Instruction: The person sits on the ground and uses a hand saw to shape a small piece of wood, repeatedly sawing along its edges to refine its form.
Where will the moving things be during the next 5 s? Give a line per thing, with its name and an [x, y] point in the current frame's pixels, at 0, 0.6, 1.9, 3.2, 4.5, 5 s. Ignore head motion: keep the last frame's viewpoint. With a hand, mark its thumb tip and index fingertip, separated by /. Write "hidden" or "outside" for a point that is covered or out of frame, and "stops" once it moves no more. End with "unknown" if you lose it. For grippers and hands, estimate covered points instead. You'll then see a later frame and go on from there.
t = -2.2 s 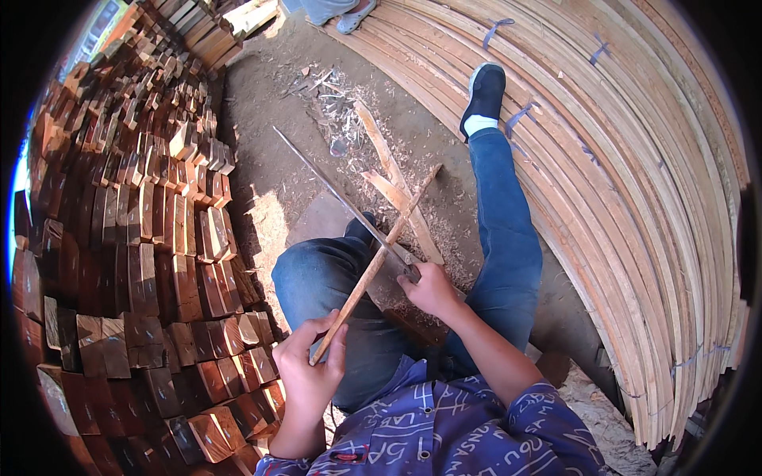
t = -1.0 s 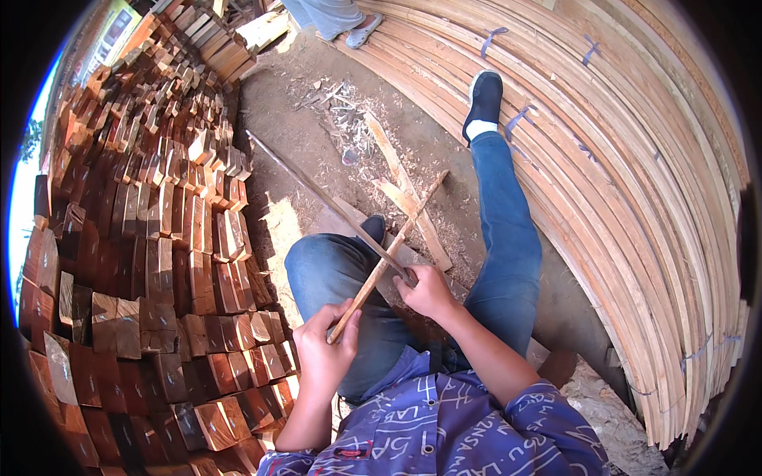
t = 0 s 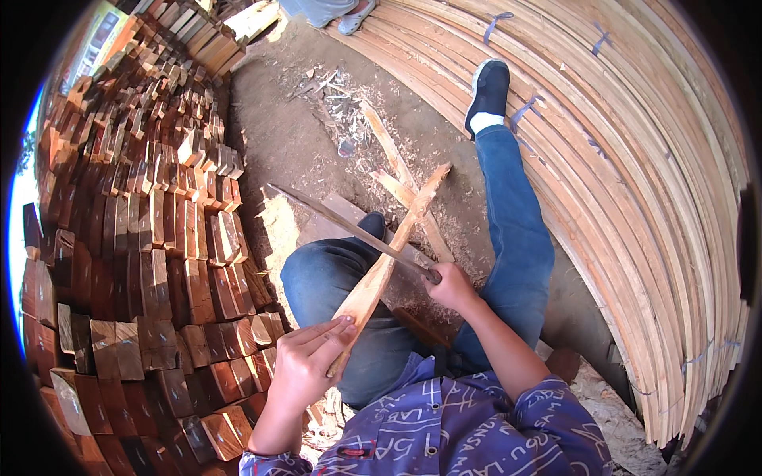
machete with wooden handle: [357, 232] [361, 225] [349, 210] [389, 204] [374, 196] [378, 198]
paddle-shaped carved wood piece: [385, 265] [372, 274] [382, 256] [373, 260] [377, 251] [377, 254]
left hand: [346, 342]/[348, 332] [339, 339]/[338, 332] [345, 334]/[337, 330] [332, 329]/[322, 326] [336, 316]/[324, 313] [339, 320]/[327, 316]
right hand: [424, 280]/[430, 277] [420, 282]/[425, 278] [409, 280]/[414, 280] [430, 264]/[436, 266] [419, 264]/[424, 265] [422, 267]/[429, 265]

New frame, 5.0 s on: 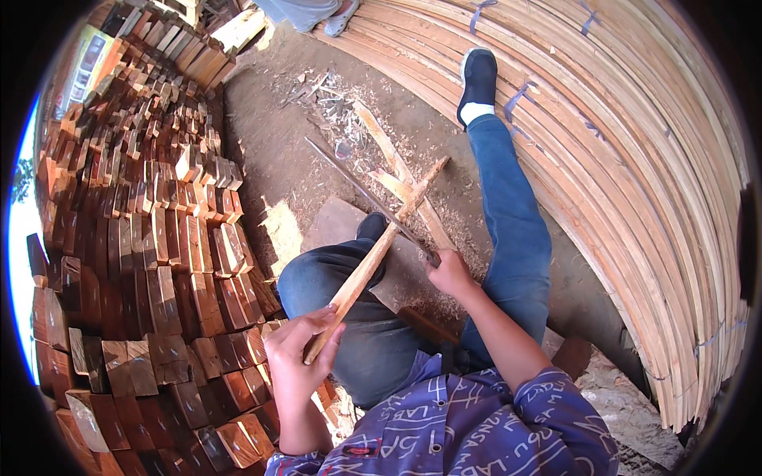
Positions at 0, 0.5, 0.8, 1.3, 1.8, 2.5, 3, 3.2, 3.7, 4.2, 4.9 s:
machete with wooden handle: [374, 200] [399, 201] [397, 206] [408, 201] [375, 224] [365, 229] [356, 260] [359, 262] [402, 261] [408, 252] [388, 199]
paddle-shaped carved wood piece: [371, 259] [379, 262] [376, 262] [335, 252] [355, 273] [370, 288] [374, 308] [374, 317] [382, 307] [385, 301] [362, 290]
left hand: [338, 328]/[326, 326] [348, 332]/[336, 329] [343, 328]/[333, 327] [282, 297]/[279, 283] [316, 335]/[295, 330] outside [582, 464]/[574, 455] [582, 471]/[569, 465] [561, 466]/[548, 462] [360, 386]/[358, 368] [352, 333]/[340, 327]
right hand: [424, 266]/[432, 264] [441, 265]/[446, 267] [431, 275]/[437, 275] [434, 296]/[444, 291] [411, 316]/[423, 306] [389, 353]/[399, 344] [406, 395]/[409, 376] [410, 395]/[413, 373] [419, 362]/[420, 340] [422, 349]/[422, 326] [430, 333]/[434, 321]

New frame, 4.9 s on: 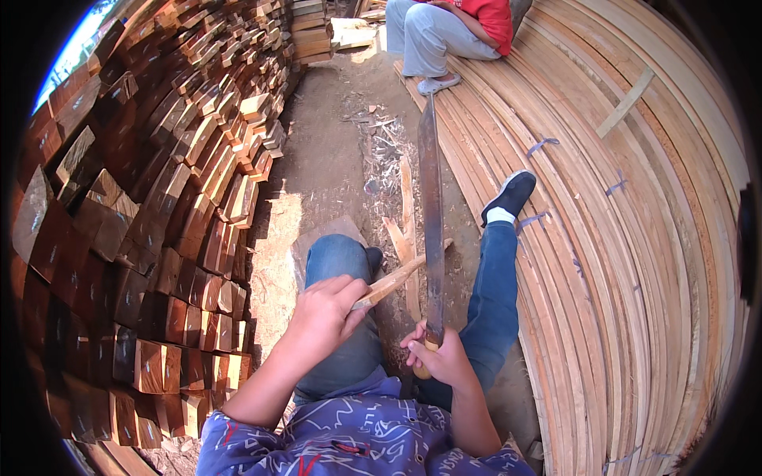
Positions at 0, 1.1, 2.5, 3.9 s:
machete with wooden handle: [433, 232] [390, 255] [390, 250] [396, 264]
paddle-shaped carved wood piece: [396, 277] [419, 294] [415, 290] [426, 279]
left hand: [365, 308]/[361, 297] [389, 336]/[396, 328] [388, 331]/[392, 311] [379, 327]/[389, 321]
right hand: [409, 346]/[416, 338] [442, 344]/[445, 362] [453, 325]/[476, 321] [436, 332]/[442, 336]

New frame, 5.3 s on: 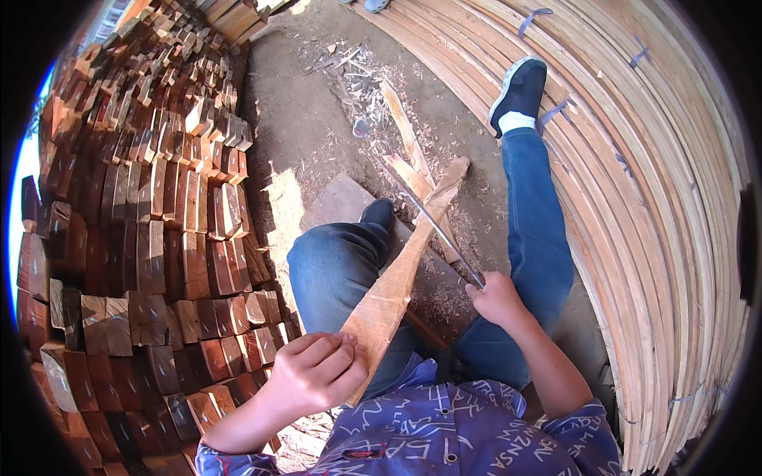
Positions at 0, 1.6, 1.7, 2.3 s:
machete with wooden handle: [431, 223] [346, 265] [326, 271] [386, 225]
paddle-shaped carved wood piece: [399, 274] [385, 274] [385, 276] [391, 260]
left hand: [351, 354]/[352, 360] [332, 352]/[335, 353] [335, 351]/[337, 351] [335, 345]/[337, 348]
right hand: [470, 288]/[475, 290] [421, 341]/[430, 336] [418, 347]/[425, 341] [442, 295]/[447, 295]

